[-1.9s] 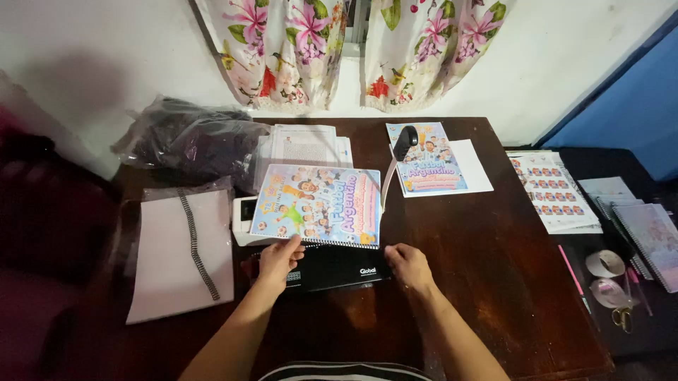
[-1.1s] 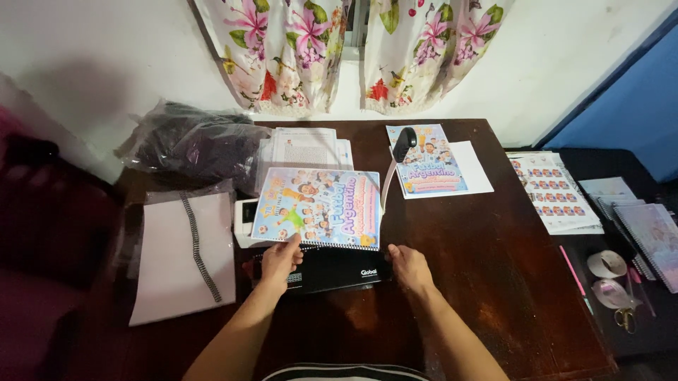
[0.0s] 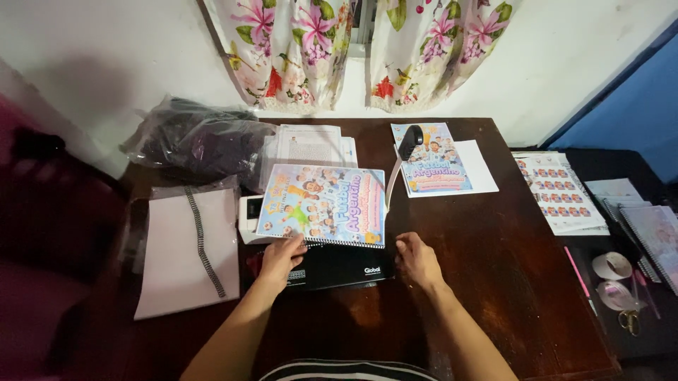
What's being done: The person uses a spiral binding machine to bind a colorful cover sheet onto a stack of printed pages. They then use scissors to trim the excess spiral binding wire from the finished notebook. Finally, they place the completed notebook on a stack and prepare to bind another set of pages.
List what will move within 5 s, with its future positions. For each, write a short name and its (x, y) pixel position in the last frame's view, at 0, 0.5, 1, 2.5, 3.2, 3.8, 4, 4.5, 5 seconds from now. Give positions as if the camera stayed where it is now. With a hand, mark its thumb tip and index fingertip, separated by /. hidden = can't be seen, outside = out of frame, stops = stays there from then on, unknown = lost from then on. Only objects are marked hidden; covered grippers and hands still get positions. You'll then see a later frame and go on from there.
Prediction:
left hand: (300, 237)/(300, 238) (297, 233)/(300, 241) (295, 236)/(295, 235) (294, 240)/(295, 243) (291, 237)/(293, 248) (295, 244)/(295, 239) (291, 240)/(292, 242) stops
right hand: (397, 243)/(399, 240) (397, 241)/(396, 246) (393, 242)/(393, 258) (386, 253)/(389, 252) (389, 242)/(391, 255) (388, 246)/(391, 259) (389, 248)/(389, 252) (391, 247)/(390, 253) (394, 241)/(393, 256)

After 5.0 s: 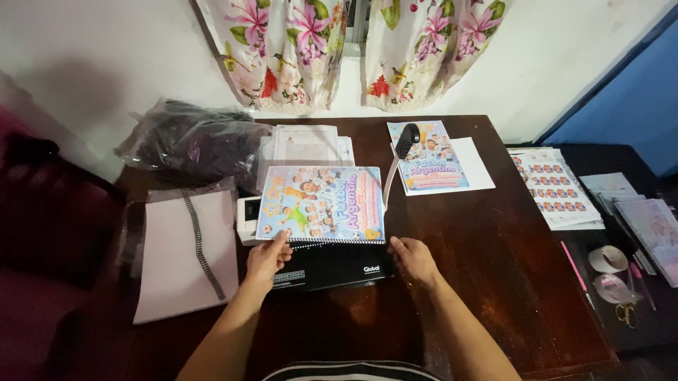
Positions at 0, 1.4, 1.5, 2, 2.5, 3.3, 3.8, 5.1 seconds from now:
left hand: (285, 236)/(287, 246) (280, 236)/(281, 243) (283, 238)/(281, 241) (282, 241)/(282, 241) (277, 239)/(278, 241) (275, 238)/(276, 239) (274, 236)/(276, 240) (266, 234)/(269, 244)
right hand: (392, 239)/(391, 254) (391, 241)/(390, 254) (388, 245)/(387, 251) (385, 252)/(388, 249) (385, 247)/(387, 248) (383, 248)/(387, 245) (384, 244)/(385, 246) (387, 239)/(386, 255)

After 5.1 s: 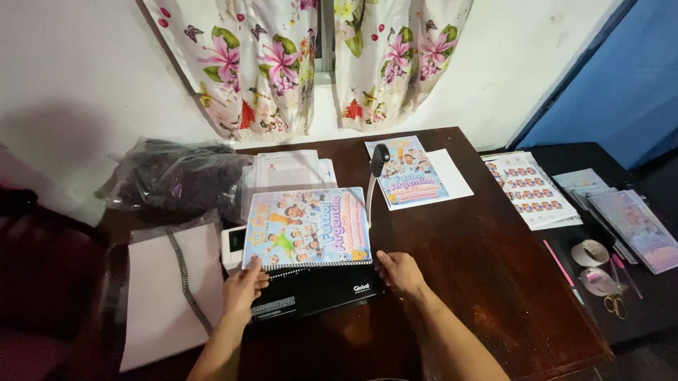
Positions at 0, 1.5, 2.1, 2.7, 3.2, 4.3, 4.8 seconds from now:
left hand: (258, 261)/(262, 271) (268, 272)/(269, 269) (268, 269)/(268, 267) (265, 268)/(264, 271) (260, 265)/(265, 269) (267, 273)/(268, 269) (263, 272)/(262, 271)
right hand: (377, 254)/(379, 270) (382, 269)/(385, 266) (381, 270)/(383, 265) (382, 265)/(384, 273) (382, 260)/(384, 273) (380, 269)/(384, 268) (383, 268)/(385, 268)

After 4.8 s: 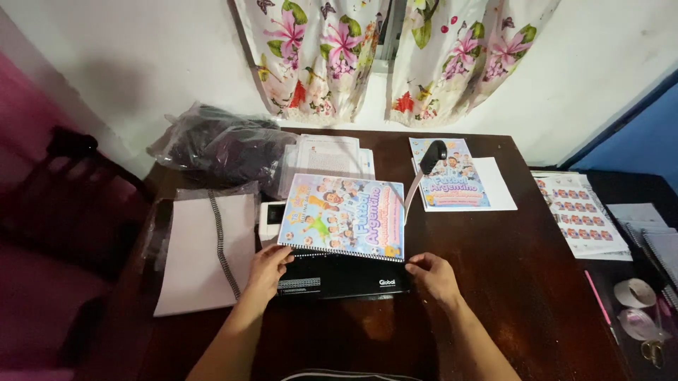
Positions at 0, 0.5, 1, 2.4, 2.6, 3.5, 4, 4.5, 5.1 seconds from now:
colorful spiral-bound notebook: (343, 216) (344, 216) (343, 216) (341, 217) (343, 218) (339, 223) (355, 255) (403, 349) (374, 369)
left hand: (288, 248)/(287, 247) (285, 244)/(285, 248) (288, 243)/(286, 247) (286, 241)/(287, 246) (288, 247)/(289, 243) (298, 241)/(297, 237) (312, 229)/(307, 209) (370, 305)/(371, 281) (361, 326)/(364, 302)
right hand: (408, 264)/(410, 264) (410, 261)/(410, 267) (410, 258)/(409, 271) (411, 257)/(409, 272) (405, 265)/(406, 266) (394, 277)/(393, 288) (432, 289)/(436, 275) (410, 333)/(410, 302) (396, 334)/(398, 322)

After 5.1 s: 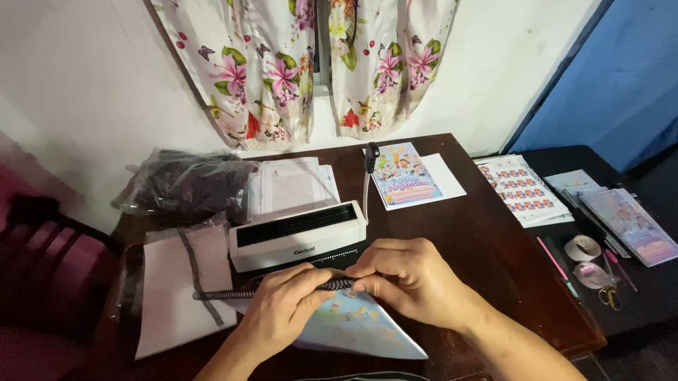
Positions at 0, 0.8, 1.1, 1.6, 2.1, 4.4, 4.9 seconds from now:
colorful spiral-bound notebook: (344, 323) (339, 310) (338, 299) (336, 306) (340, 297) hidden (290, 250)
gold-handled scissors: (604, 289) (604, 289) (604, 289) (604, 289) (604, 289) (593, 276) (605, 291)
left hand: (332, 295)/(332, 276) (326, 293)/(330, 273) (327, 284)/(333, 267) (331, 289)/(336, 271) (322, 280)/(318, 258) unknown
right hand: (355, 287)/(355, 277) (359, 303)/(366, 274) (352, 298)/(358, 274) (357, 294)/(360, 281) (365, 298)/(381, 235) (585, 298)/(588, 300) (592, 307)/(600, 319)

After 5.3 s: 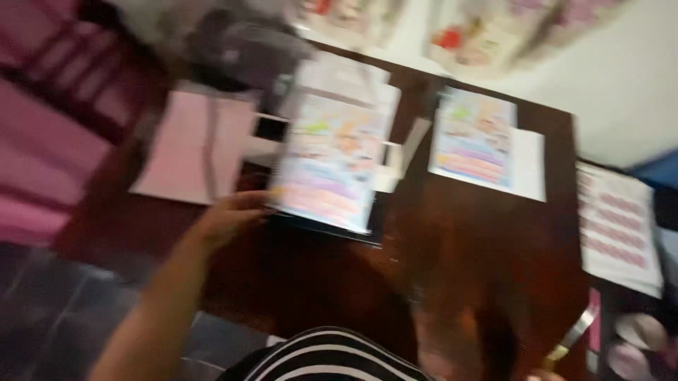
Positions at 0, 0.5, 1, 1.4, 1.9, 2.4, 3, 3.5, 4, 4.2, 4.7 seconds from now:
colorful spiral-bound notebook: (331, 162) (298, 162) (301, 158) (300, 161) (307, 161) (316, 162) (317, 171) (316, 176) (343, 182) (398, 235) (390, 202)
gold-handled scissors: (482, 324) (257, 264) (244, 249) (244, 245) (238, 228) (243, 232) (379, 235) (362, 200) hidden hidden hidden
left hand: (263, 210)/(272, 197) (239, 218)/(249, 195) (241, 222)/(254, 195) (240, 224)/(254, 197) (249, 228)/(264, 202) (253, 236)/(270, 209) (244, 237)/(263, 213) (242, 239)/(260, 215) (235, 180)/(243, 166) (259, 132)/(272, 127) (251, 181)/(261, 168)

